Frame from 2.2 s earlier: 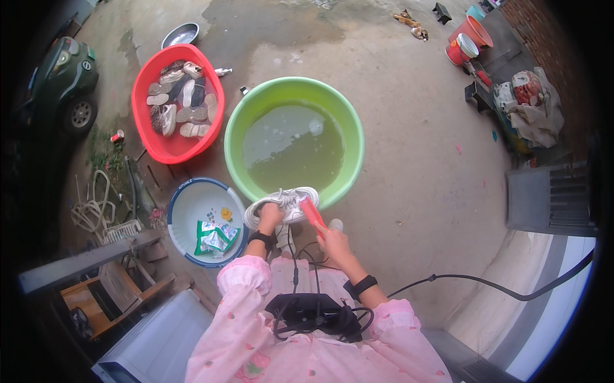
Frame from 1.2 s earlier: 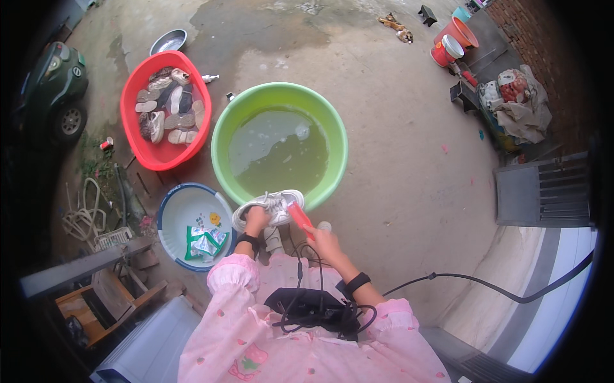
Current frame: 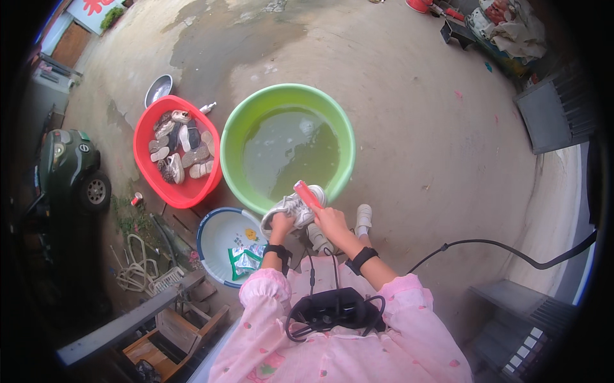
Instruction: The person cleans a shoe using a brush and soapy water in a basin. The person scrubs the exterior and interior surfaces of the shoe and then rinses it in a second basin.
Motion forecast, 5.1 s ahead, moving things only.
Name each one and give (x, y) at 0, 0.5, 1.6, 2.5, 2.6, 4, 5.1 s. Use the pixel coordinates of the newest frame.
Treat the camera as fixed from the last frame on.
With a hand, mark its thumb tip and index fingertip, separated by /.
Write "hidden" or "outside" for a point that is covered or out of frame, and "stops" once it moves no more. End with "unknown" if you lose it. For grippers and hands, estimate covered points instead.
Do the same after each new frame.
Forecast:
white sneaker: (294, 209) (297, 208) (299, 181) (307, 167) (308, 166) (306, 177) (306, 171)
red scrub brush: (309, 197) (357, 206) (367, 143) (392, 159) (391, 158) (363, 153) (366, 145)
left hand: (296, 215)/(289, 207) (295, 214)/(286, 209) (289, 200)/(286, 200) (306, 186)/(302, 187) (302, 186)/(296, 187) (303, 193)/(306, 198) (304, 188)/(287, 183)
right hand: (322, 217)/(318, 207) (369, 219)/(367, 208) (374, 160)/(372, 148) (394, 173)/(395, 163) (393, 172)/(394, 161) (370, 168)/(369, 156) (372, 162)/(371, 149)

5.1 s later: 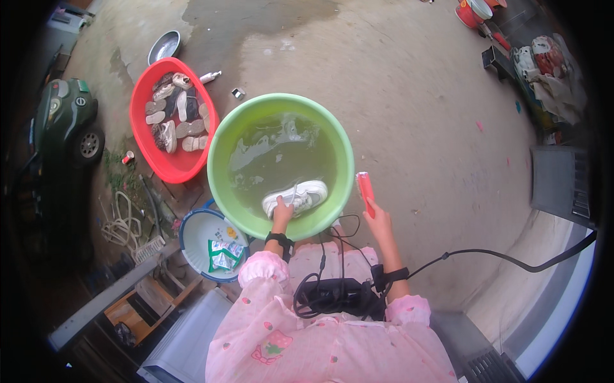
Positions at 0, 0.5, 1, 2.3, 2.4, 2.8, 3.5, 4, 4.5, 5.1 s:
white sneaker: (296, 199) (296, 188) (288, 198) (284, 207) (284, 207) (284, 207) (284, 207) (284, 207) (284, 196) (272, 182)
red scrub brush: (366, 191) (368, 194) (352, 189) (335, 196) (338, 198) (322, 198) (324, 215) (315, 195) (319, 190) (303, 163)
left hand: (291, 204)/(275, 192) (281, 191)/(272, 181) (269, 205)/(274, 203) (231, 232)/(233, 229) (229, 235)/(231, 232) (237, 260)/(238, 257) (240, 242)/(241, 237) (256, 204)/(261, 202) (264, 199)/(265, 196) (275, 190)/(252, 179)
right hand: (365, 212)/(369, 196) (369, 213)/(373, 199) (349, 211)/(352, 194) (340, 198)/(340, 195) (339, 197)/(339, 194) (333, 211)/(330, 201) (331, 221)/(328, 217) (322, 207)/(320, 198) (328, 203)/(325, 191) (318, 189)/(313, 172)

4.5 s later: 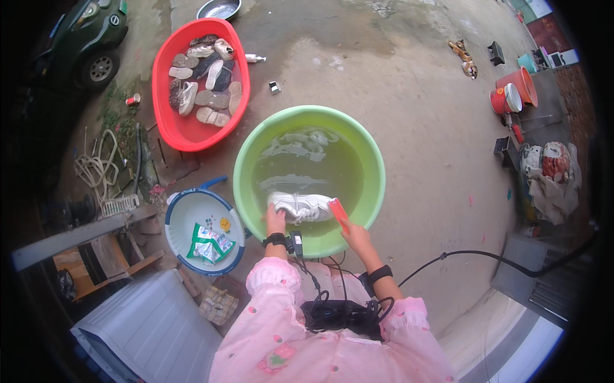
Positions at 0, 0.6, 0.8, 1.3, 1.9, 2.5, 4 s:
white sneaker: (301, 207) (304, 192) (302, 202) (299, 218) (319, 216) (313, 213) (310, 224)
red scrub brush: (340, 214) (344, 186) (326, 197) (335, 231) (338, 236) (318, 220) (313, 231)
left hand: (276, 202)/(276, 200) (298, 199)/(278, 179) (308, 207)/(297, 190) (312, 226)/(315, 224) (311, 212)/(316, 207) (296, 206)/(305, 203) (302, 231)/(311, 230)
right hand: (344, 229)/(344, 217) (349, 214)/(351, 197) (335, 222)/(335, 204) (336, 247)/(338, 230) (343, 260)/(342, 240) (325, 247)/(324, 228) (323, 254)/(319, 236)

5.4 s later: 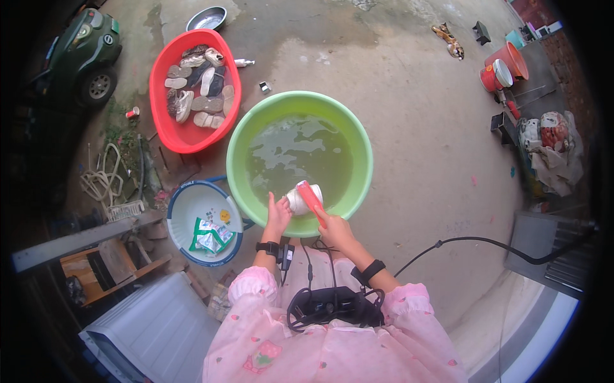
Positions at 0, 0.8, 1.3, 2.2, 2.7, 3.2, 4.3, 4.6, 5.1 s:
white sneaker: (301, 199) (263, 183) (262, 186) (293, 194) (286, 193) (296, 184) (295, 200) (297, 205) (298, 210)
red scrub brush: (312, 200) (276, 186) (285, 189) (356, 192) (358, 192) (358, 189) (358, 201) (350, 200) (306, 207)
left hand: (270, 191)/(294, 193) (255, 190)/(260, 186) (252, 194)/(254, 190) (311, 200)/(310, 206) (310, 205)/(308, 207) (293, 198)/(294, 197) (292, 197)/(278, 197) (299, 210)/(291, 213) (300, 222)/(296, 223)
right hand: (322, 224)/(316, 205) (285, 210)/(281, 191) (285, 203)/(287, 189) (356, 206)/(370, 190) (359, 210)/(373, 192) (360, 208)/(374, 190) (357, 219)/(372, 200) (351, 219)/(364, 199) (311, 223)/(309, 209)

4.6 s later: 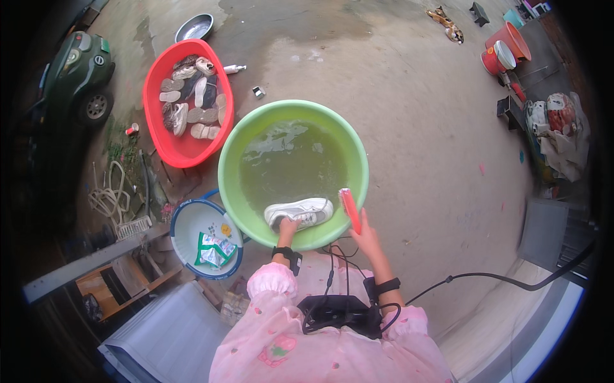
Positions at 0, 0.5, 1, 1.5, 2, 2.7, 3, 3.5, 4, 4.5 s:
white sneaker: (299, 213) (300, 218) (301, 218) (294, 205) (252, 174) (251, 185) (259, 182) (266, 183) (276, 187) (290, 198)
red scrub brush: (350, 209) (305, 218) (314, 211) (326, 181) (349, 185) (344, 192) (346, 196) (346, 201) (341, 202) (343, 205)
left hand: (301, 218)/(294, 221) (302, 231)/(298, 231) (305, 228)/(299, 230) (277, 202)/(279, 203) (244, 184)/(252, 173) (243, 187)/(254, 178) (248, 183)/(260, 177) (256, 184)/(268, 177) (265, 190)/(273, 183) (280, 202)/(281, 196)
right hand: (351, 228)/(364, 206) (311, 234)/(308, 220) (318, 227)/(316, 217) (334, 200)/(334, 182) (350, 204)/(354, 186) (345, 212)/(350, 194) (348, 218)/(351, 200) (347, 221)/(351, 204) (345, 224)/(347, 206) (343, 225)/(346, 207)

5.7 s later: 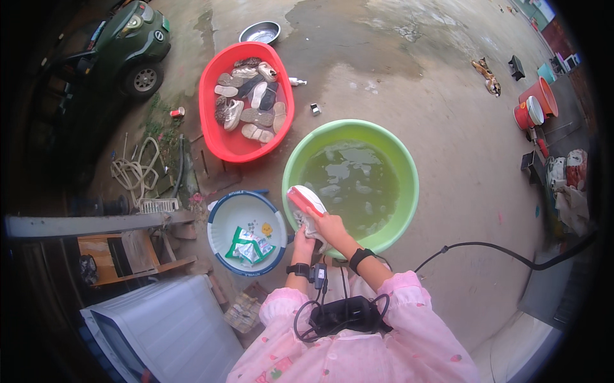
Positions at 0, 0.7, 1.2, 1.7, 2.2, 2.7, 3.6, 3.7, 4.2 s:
white sneaker: (309, 213) (312, 214) (313, 216) (314, 223) (315, 220) (314, 221) (314, 221) (316, 224) (320, 222)
red scrub brush: (304, 203) (311, 214) (312, 212) (310, 209) (307, 200) (380, 203) (380, 221) (365, 218) (248, 261)
left hand: (303, 221)/(307, 216) (303, 224)/(307, 219) (303, 225)/(307, 220) (304, 227)/(309, 221) (303, 222)/(307, 217) (306, 227)/(308, 221) (309, 231)/(311, 224) (307, 231)/(310, 224) (310, 238)/(313, 232)
right hand: (318, 222)/(311, 206) (328, 233)/(319, 217) (331, 231)/(321, 216) (329, 228)/(318, 213) (322, 221)/(314, 206) (381, 222)/(383, 205) (380, 243)/(384, 224) (370, 240)/(373, 220) (260, 268)/(252, 265)

